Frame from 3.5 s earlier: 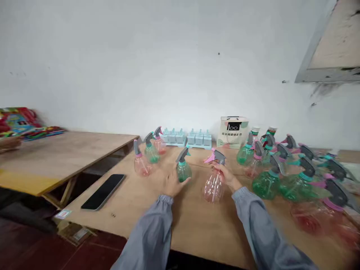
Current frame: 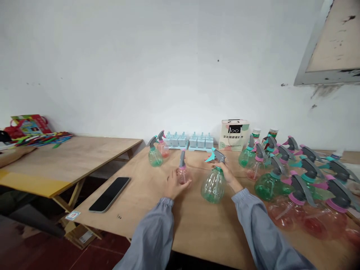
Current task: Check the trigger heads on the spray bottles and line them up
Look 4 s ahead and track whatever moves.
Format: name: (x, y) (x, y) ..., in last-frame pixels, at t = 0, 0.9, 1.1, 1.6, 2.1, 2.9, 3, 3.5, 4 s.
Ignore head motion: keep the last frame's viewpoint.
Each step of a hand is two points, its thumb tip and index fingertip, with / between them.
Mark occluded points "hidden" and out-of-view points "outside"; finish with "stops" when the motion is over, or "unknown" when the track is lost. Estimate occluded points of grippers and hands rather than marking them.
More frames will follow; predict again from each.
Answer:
green spray bottle: (214, 181) (215, 182) (216, 181) (216, 183) (219, 176) (229, 161) (230, 161) (231, 154) (231, 152)
right hand: (214, 162)/(209, 160) (216, 163)/(212, 160) (217, 162)/(213, 161) (216, 163)/(212, 162) (217, 160)/(217, 160) (226, 158)/(238, 154) (224, 164)/(237, 159) (225, 158)/(238, 155) (221, 158)/(229, 155)

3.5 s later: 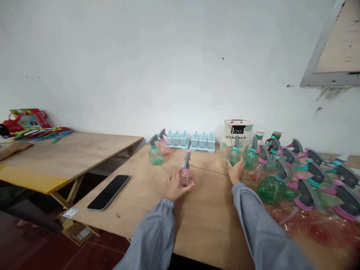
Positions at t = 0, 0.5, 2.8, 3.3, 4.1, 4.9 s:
pink spray bottle: (186, 173) (189, 172) (220, 199) (219, 195) (237, 172) (240, 163)
green spray bottle: (155, 153) (155, 153) (185, 171) (186, 171) (187, 171) (193, 174)
right hand: (228, 158)/(241, 156) (224, 159)/(232, 156) (221, 175)/(217, 177) (225, 173)/(222, 174) (234, 161)/(234, 163) (217, 172)/(223, 160)

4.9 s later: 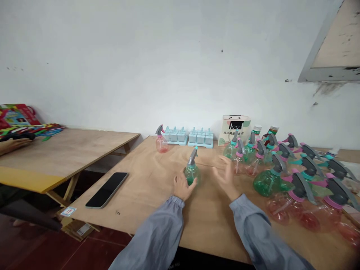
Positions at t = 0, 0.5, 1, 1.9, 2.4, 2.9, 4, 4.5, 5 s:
green spray bottle: (191, 170) (208, 178) (205, 177) (215, 182) (217, 183) (218, 186) (246, 179) stops
pink spray bottle: (161, 141) (161, 141) (164, 141) (187, 172) (188, 172) (188, 174) (189, 176) (193, 180) (202, 190)
left hand: (195, 179)/(186, 167) (177, 153)/(167, 146) (173, 145)/(165, 142) (193, 182)/(184, 169) (194, 183)/(185, 170) (195, 184)/(185, 170) (192, 180)/(182, 165) (196, 162)/(197, 153) (205, 164)/(207, 156)
right hand: (214, 168)/(221, 157) (203, 167)/(207, 155) (199, 169)/(204, 157) (217, 160)/(211, 161) (219, 163)/(215, 164) (219, 166)/(214, 165) (242, 165)/(249, 160) (251, 179)/(260, 171) (250, 179)/(258, 172)

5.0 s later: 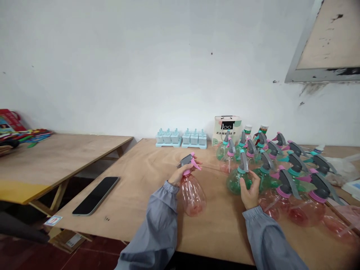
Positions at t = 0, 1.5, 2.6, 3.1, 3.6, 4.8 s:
pink spray bottle: (229, 159) (229, 159) (229, 159) (229, 159) (229, 159) (224, 169)
green spray bottle: (238, 177) (237, 178) (228, 179) (215, 179) (208, 179) (197, 189)
pink spray bottle: (192, 191) (189, 193) (166, 167) (158, 155) (152, 144) (152, 144)
left hand: (195, 165)/(198, 156) (196, 166)/(198, 167) (172, 169)/(165, 160) unknown
right hand: (241, 177)/(248, 171) (235, 178)/(243, 171) (226, 180)/(234, 170) (213, 186)/(222, 170) (206, 188)/(216, 172) (217, 175)/(230, 164)

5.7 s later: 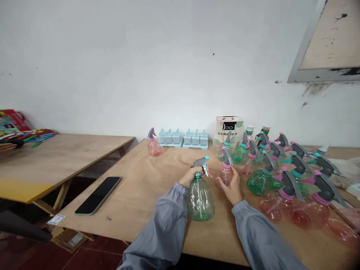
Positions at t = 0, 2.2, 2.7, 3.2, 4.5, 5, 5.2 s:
green spray bottle: (224, 149) (224, 149) (224, 149) (224, 149) (224, 151) (225, 173) (226, 174)
pink spray bottle: (227, 170) (224, 171) (223, 172) (223, 172) (191, 183) (197, 189) (202, 190)
green spray bottle: (200, 195) (140, 169) (144, 153) hidden (145, 152) stops
left hand: (204, 173)/(208, 171) (147, 169)/(136, 163) (151, 155)/(142, 149) unknown
right hand: (219, 177)/(230, 166) (218, 178)/(229, 166) (217, 180)/(228, 168) (216, 180)/(227, 168) (219, 155)/(231, 152) (223, 181)/(233, 170) (223, 182)/(233, 171)

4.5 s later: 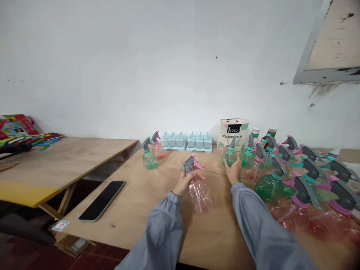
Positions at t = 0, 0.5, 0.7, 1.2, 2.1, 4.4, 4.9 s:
green spray bottle: (230, 154) (232, 177) (233, 178) (233, 179) (231, 179) (218, 184) (213, 189)
pink spray bottle: (199, 190) (206, 197) (211, 197) (213, 195) (210, 197) (138, 167) (138, 167)
left hand: (198, 173)/(199, 162) (208, 177)/(213, 171) (214, 177)/(213, 175) (213, 174)/(215, 172) (214, 178)/(217, 174) (189, 176)/(173, 157) (218, 182)/(213, 169)
right hand: (225, 159)/(236, 155) (230, 186)/(240, 174) (230, 187)/(240, 175) (230, 187)/(240, 175) (230, 188)/(239, 176) (222, 196)/(225, 181) (284, 220)/(306, 215)

